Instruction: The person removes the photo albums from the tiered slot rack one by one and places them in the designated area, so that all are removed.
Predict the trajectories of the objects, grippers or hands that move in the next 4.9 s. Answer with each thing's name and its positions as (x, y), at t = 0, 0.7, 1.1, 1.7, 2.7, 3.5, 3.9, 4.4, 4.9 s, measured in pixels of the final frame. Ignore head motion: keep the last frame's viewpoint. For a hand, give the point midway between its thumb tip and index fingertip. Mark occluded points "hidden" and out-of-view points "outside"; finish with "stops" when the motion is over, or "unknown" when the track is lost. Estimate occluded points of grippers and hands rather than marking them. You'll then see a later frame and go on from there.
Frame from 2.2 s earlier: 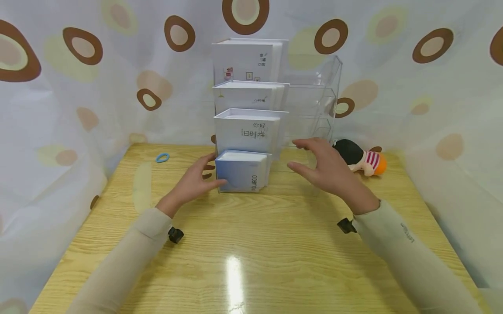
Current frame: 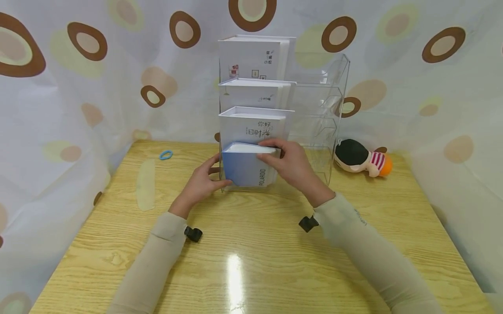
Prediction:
blue Polaroid photo album: (248, 167) (258, 163) (254, 176) (253, 198) (244, 222) (238, 231) (234, 236) stops
right hand: (264, 152) (276, 145) (275, 155) (269, 174) (258, 191) (252, 204) (249, 209) stops

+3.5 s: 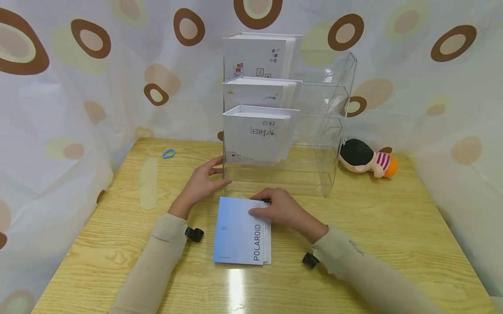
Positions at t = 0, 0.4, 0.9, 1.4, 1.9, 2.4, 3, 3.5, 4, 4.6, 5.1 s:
right hand: (255, 204) (252, 209) (253, 210) (254, 209) (258, 198) (268, 183) (292, 154) (301, 134) (298, 125) (291, 116) (284, 116)

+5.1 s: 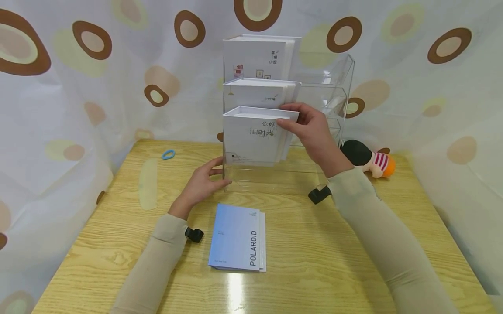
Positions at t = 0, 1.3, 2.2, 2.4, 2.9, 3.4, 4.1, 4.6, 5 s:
white album with Chinese lettering: (257, 137) (257, 135) (260, 132) (261, 131) (267, 131) (277, 135) (287, 145) (294, 158) (301, 173)
right hand: (283, 117) (277, 116) (281, 110) (282, 110) (288, 108) (299, 111) (311, 121) (321, 135) (326, 151)

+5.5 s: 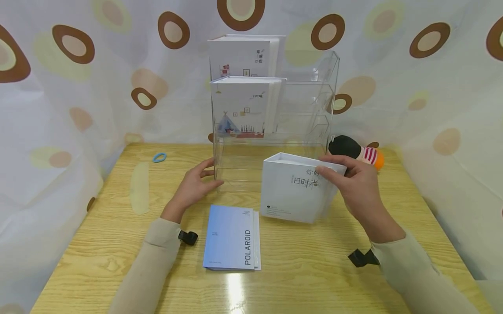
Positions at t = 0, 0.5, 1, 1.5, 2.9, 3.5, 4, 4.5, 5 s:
white album with Chinese lettering: (297, 189) (301, 208) (300, 219) (294, 226) (285, 235) stops
right hand: (322, 163) (323, 177) (320, 184) (314, 190) (296, 203) (289, 204) stops

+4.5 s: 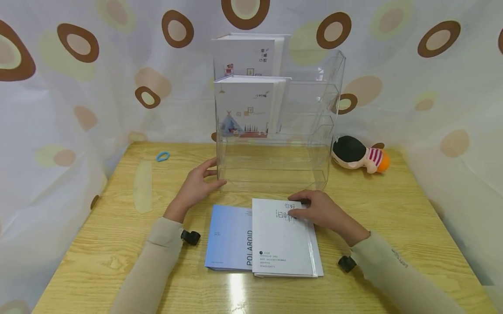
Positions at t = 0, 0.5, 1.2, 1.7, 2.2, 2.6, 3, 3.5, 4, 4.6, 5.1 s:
right hand: (292, 204) (291, 204) (291, 192) (289, 178) (288, 151) (292, 119) (292, 99) (280, 86) (268, 81) (264, 82) (263, 81)

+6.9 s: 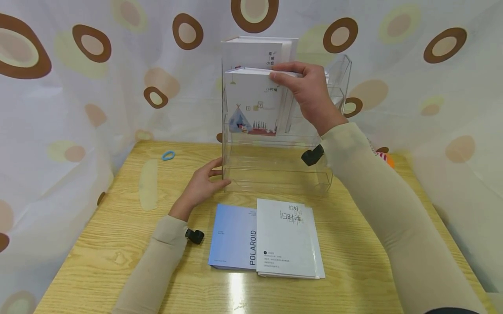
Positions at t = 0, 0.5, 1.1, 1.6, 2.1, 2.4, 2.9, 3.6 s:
white album with tent illustration: (259, 103) (260, 101) (263, 101) (270, 102) (276, 104) (280, 106) (288, 113) (301, 133)
right hand: (276, 75) (277, 74) (280, 72) (287, 72) (295, 73) (299, 75) (310, 83) (323, 103)

